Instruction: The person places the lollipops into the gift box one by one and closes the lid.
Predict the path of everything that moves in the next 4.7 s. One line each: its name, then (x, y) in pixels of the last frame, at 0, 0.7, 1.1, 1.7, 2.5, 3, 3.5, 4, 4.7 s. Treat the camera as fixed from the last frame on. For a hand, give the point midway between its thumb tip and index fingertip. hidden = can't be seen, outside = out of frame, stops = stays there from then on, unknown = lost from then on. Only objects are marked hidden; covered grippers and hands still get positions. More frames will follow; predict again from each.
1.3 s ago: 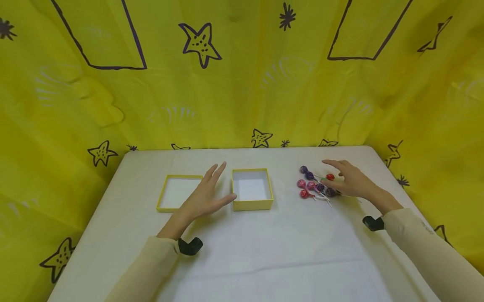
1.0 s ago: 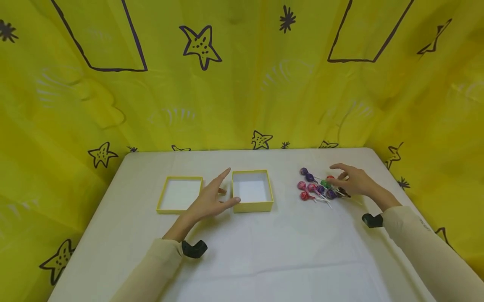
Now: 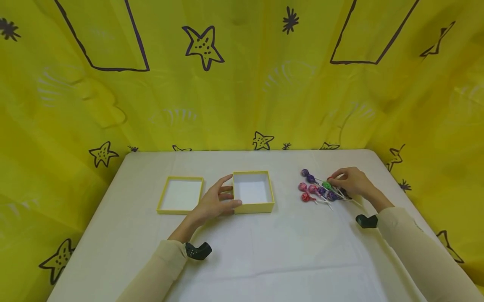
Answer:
red lollipop: (331, 180) (317, 167) (292, 168) (268, 175) (243, 190) (241, 197) (241, 199) (240, 200) hidden
right hand: (334, 181) (321, 170) (296, 171) (271, 177) (246, 193) (243, 200) (243, 203) stops

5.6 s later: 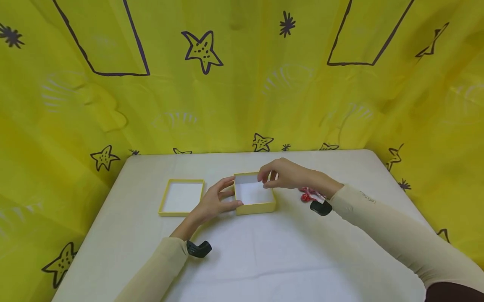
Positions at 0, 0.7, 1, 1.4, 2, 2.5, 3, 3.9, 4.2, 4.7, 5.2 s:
purple lollipop: hidden hidden hidden hidden (304, 173) (304, 172) (304, 172) (299, 162) (293, 162) (281, 158) (263, 161)
right hand: (265, 186) (298, 171) (303, 169) (304, 169) (305, 173) (306, 175) (306, 175) (301, 166) (295, 165) (284, 162) (265, 164)

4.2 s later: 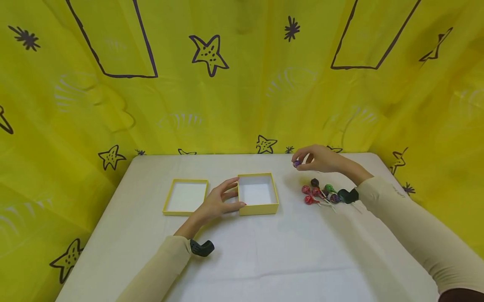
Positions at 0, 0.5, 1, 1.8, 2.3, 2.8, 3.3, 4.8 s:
purple lollipop: (296, 164) (285, 160) (266, 162) (247, 184) (244, 193) (244, 197) stops
right hand: (298, 167) (287, 163) (269, 165) (251, 188) (247, 196) (247, 200) (247, 201) (261, 187)

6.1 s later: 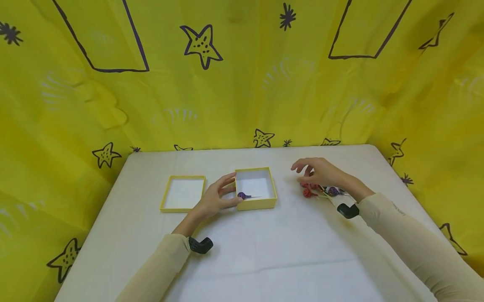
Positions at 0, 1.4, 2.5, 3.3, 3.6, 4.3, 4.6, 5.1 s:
pink lollipop: (305, 184) (303, 182) (303, 174) (284, 160) (276, 160) (260, 164) (254, 169) (247, 178)
right hand: (299, 176) (305, 185) (304, 177) (286, 164) (279, 163) (262, 167) (256, 171) (249, 180)

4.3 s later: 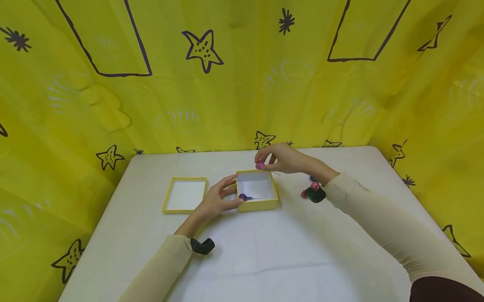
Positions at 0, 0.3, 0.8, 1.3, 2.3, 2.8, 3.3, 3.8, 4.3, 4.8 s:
pink lollipop: (260, 165) (255, 170) (248, 179) (245, 183) (243, 188) stops
right hand: (262, 168) (257, 173) (250, 182) (247, 186) (245, 190) (244, 191) (244, 192) (244, 191) (246, 188) (258, 178)

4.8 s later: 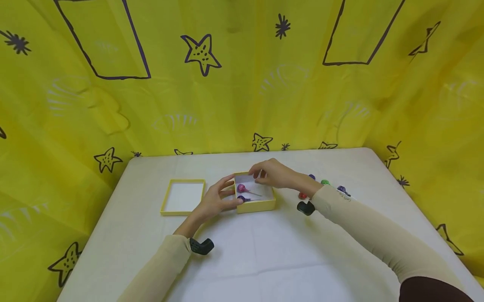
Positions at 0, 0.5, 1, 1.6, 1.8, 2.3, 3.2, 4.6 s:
dark purple lollipop: (312, 177) (312, 177) (312, 177) (312, 177) (310, 178) (310, 178) (308, 175) (273, 160)
right hand: (256, 179) (277, 171) (299, 167) (311, 173) (313, 176) (312, 179) (311, 177) (277, 162)

